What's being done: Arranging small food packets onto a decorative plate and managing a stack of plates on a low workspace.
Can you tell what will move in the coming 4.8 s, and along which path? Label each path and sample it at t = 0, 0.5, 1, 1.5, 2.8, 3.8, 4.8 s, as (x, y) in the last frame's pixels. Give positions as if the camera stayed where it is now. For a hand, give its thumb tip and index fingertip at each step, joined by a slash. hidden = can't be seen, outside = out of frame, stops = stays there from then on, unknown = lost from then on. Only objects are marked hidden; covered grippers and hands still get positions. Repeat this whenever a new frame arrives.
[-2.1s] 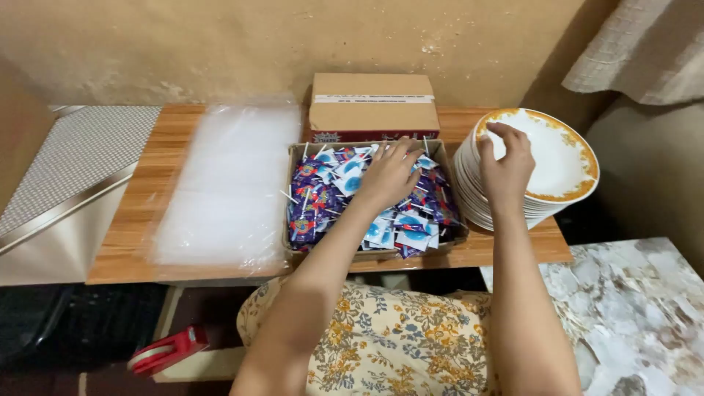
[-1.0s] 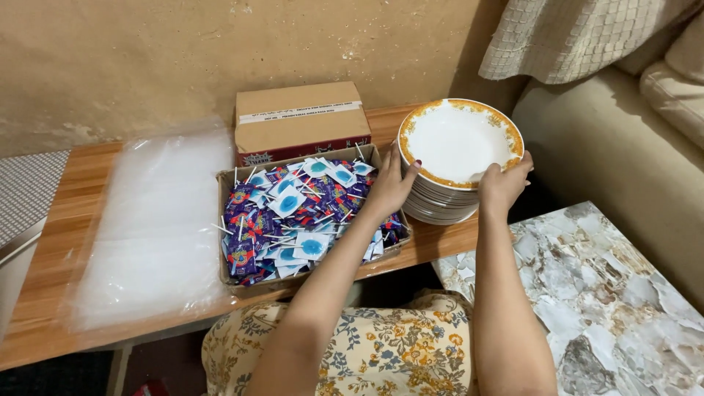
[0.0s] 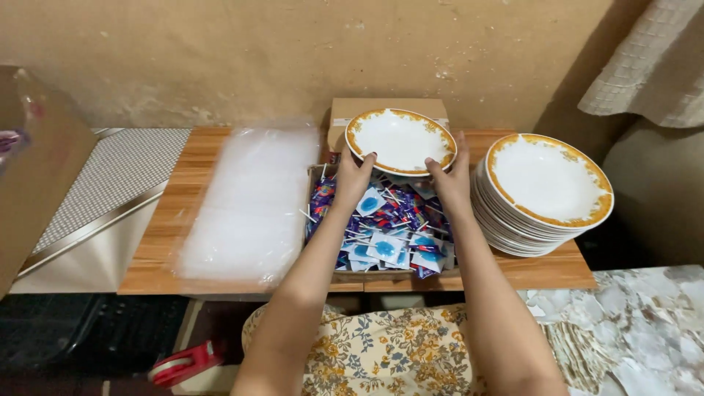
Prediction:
white plate with gold floral rim: (400, 141) (389, 142) (386, 143) stops
clear plastic bag: (251, 204) (251, 204) (251, 204) (251, 204) (240, 202) (383, 129) (364, 128)
left hand: (374, 156)/(354, 141) (363, 162)/(337, 145) (345, 161)/(326, 143) (273, 181)/(261, 164) (247, 178)/(248, 173) (338, 141)/(341, 124) (342, 149)/(330, 121)
right hand: (428, 160)/(464, 132) (413, 160)/(433, 141) (421, 166)/(438, 144) (348, 175)/(351, 154) (337, 171)/(336, 158) (442, 156)/(454, 149) (422, 153)/(419, 150)

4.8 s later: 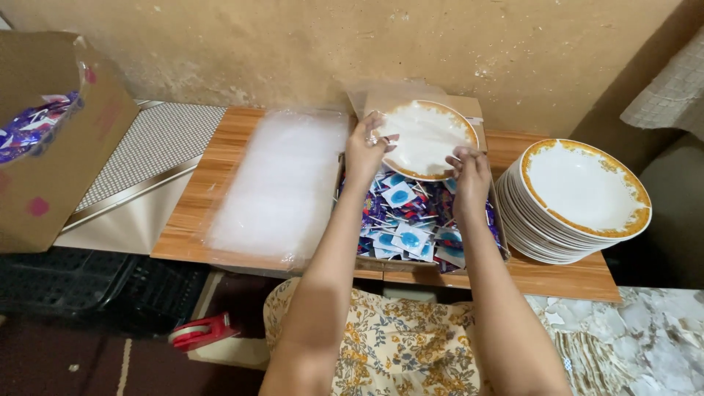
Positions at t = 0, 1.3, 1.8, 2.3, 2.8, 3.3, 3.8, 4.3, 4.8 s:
white plate with gold floral rim: (427, 140) (431, 184) (432, 198) (424, 209) (422, 204) (422, 191) (444, 164) (450, 160) (437, 165)
clear plastic bag: (409, 123) (385, 117) (390, 116) (381, 119) (390, 124) (391, 122) (425, 120) (452, 122) (431, 134)
left hand: (382, 143)/(373, 114) (367, 122)/(358, 109) (365, 126)/(359, 113) (363, 129)/(357, 115) (389, 159)/(381, 125) (381, 158)/(368, 117) (403, 138)/(405, 123) (409, 144)/(408, 129) (384, 137)/(387, 128)
right hand: (464, 153)/(461, 150) (480, 177)/(480, 171) (467, 177)/(467, 161) (452, 179)/(454, 157) (451, 178)/(456, 158) (462, 175)/(456, 160) (502, 170)/(504, 153) (510, 168)/(516, 150) (491, 163)/(492, 148)

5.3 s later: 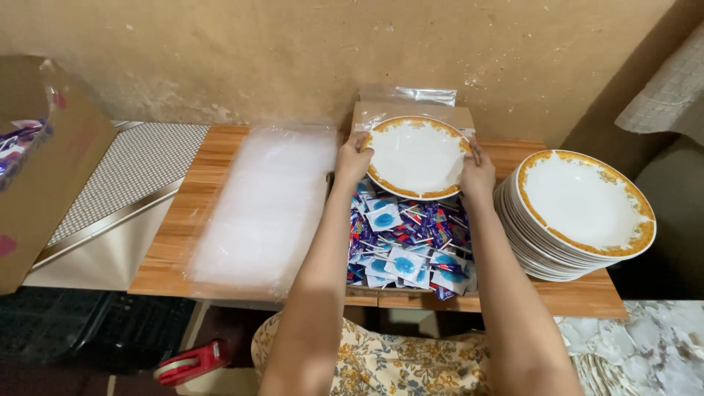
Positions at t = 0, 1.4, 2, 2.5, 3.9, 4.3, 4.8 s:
white plate with gold floral rim: (418, 157) (421, 154) (437, 155) (419, 151) (411, 149) stops
clear plastic bag: (411, 132) (415, 129) (429, 127) (414, 129) (408, 124) stops
left hand: (371, 152)/(368, 136) (380, 151)/(369, 139) (399, 152)/(383, 139) (378, 146)/(365, 136) (389, 222)/(390, 212) (376, 226)/(385, 214) (381, 201)/(381, 174)
right hand: (468, 154)/(471, 144) (468, 166)/(474, 156) (489, 167)/(499, 158) (472, 164)/(476, 156) (443, 237)/(444, 230) (437, 243)/(432, 226) (441, 231)/(437, 224)

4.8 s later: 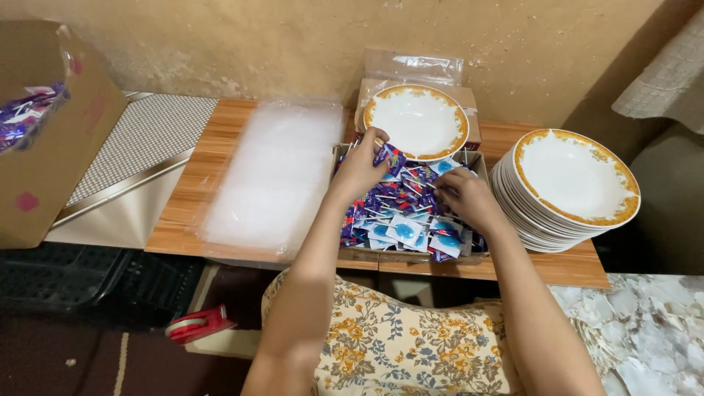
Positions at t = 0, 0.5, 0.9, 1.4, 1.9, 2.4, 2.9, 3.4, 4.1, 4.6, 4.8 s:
purple lollipop packet: (388, 158) (378, 141) (388, 148) (393, 139) (389, 121) (398, 109) (404, 105) (403, 115) stops
purple lollipop packet: hidden (443, 154) (428, 155) (416, 142) (414, 123) (415, 110) (419, 107) (421, 115) stops
left hand: (385, 165)/(386, 140) (377, 144)/(375, 135) (394, 153)/(391, 144) (413, 160)/(409, 151) (402, 142)/(397, 138) (402, 128)/(398, 131) (406, 109)/(407, 110) (382, 170)/(385, 168) (382, 195)/(396, 172) (384, 183)/(389, 176) (380, 168)/(378, 161)
right hand: (440, 197)/(437, 191) (462, 160)/(461, 155) (445, 165)/(433, 163) (426, 159)/(419, 151) (414, 141)/(410, 138) (416, 133)/(413, 127) (438, 125)/(431, 118) (450, 188)/(447, 183) (444, 209)/(436, 188) (448, 196)/(445, 177) (446, 199)/(445, 187)

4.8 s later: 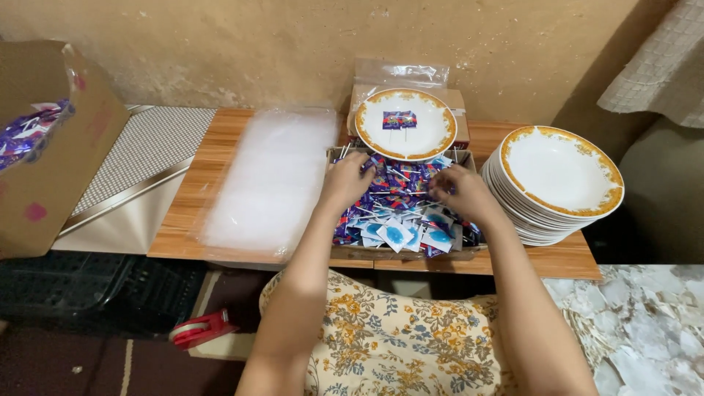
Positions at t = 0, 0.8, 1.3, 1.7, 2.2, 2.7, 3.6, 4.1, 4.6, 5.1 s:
purple lollipop packet: (373, 164) (360, 142) (367, 141) (367, 163) (382, 160) (378, 147) (382, 149) (363, 125) (364, 114) (369, 110)
purple lollipop packet: hidden (403, 219) (436, 168) (447, 156) (448, 150) (436, 150) (429, 151) (424, 125) (418, 99) (413, 113)
left hand: (371, 169)/(370, 163) (363, 157)/(356, 143) (369, 162)/(362, 142) (369, 169)/(370, 168) (365, 165)/(363, 164) (366, 163)/(365, 159) (356, 166)/(363, 160) (357, 137)/(363, 125) (363, 123)/(370, 113) (365, 129)/(369, 126)
right hand: (435, 197)/(434, 186) (409, 224)/(416, 217) (431, 173)/(438, 166) (446, 162)/(448, 157) (439, 170)/(442, 178) (447, 167)/(451, 170) (449, 169)/(452, 169) (438, 136)/(440, 137) (429, 115)/(432, 118) (421, 126)/(422, 123)

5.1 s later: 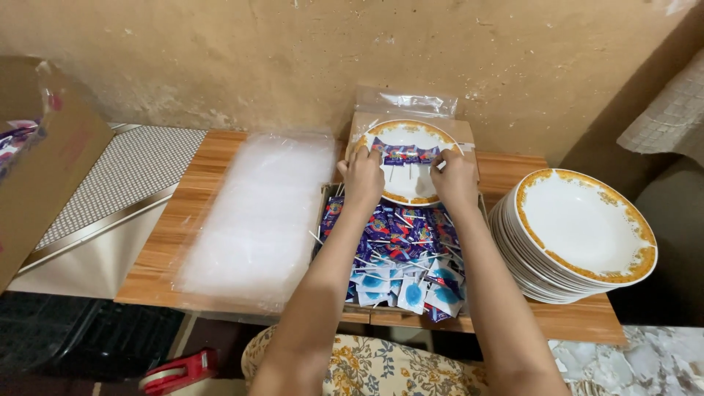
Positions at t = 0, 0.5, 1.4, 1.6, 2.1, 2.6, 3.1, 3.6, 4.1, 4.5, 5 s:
purple lollipop packet: (380, 148) (386, 153) (387, 152) (392, 158) stops
purple lollipop packet: hidden hidden hidden hidden hidden hidden hidden (360, 208) (364, 209) (365, 211) (387, 202)
purple lollipop packet: hidden hidden hidden hidden hidden hidden hidden (456, 217) (443, 227) (441, 238) (443, 205)
left hand: (374, 168)/(378, 165) (382, 173)/(383, 168) (383, 173)/(388, 163) (377, 180)/(386, 167) (360, 226)/(361, 216) (343, 264)/(350, 243) (351, 255)/(352, 229) (368, 217)/(360, 210) (356, 223)/(359, 220) (348, 229)/(358, 227) (356, 214)/(365, 209)
right hand: (437, 169)/(437, 165) (438, 176)/(431, 173) (435, 179)/(435, 172) (435, 181)/(437, 174) (449, 224)/(455, 221) (461, 260)/(461, 251) (464, 260)/(459, 249) (462, 223)/(465, 217) (454, 234)/(462, 231) (468, 248)/(467, 243) (464, 228)/(466, 223)

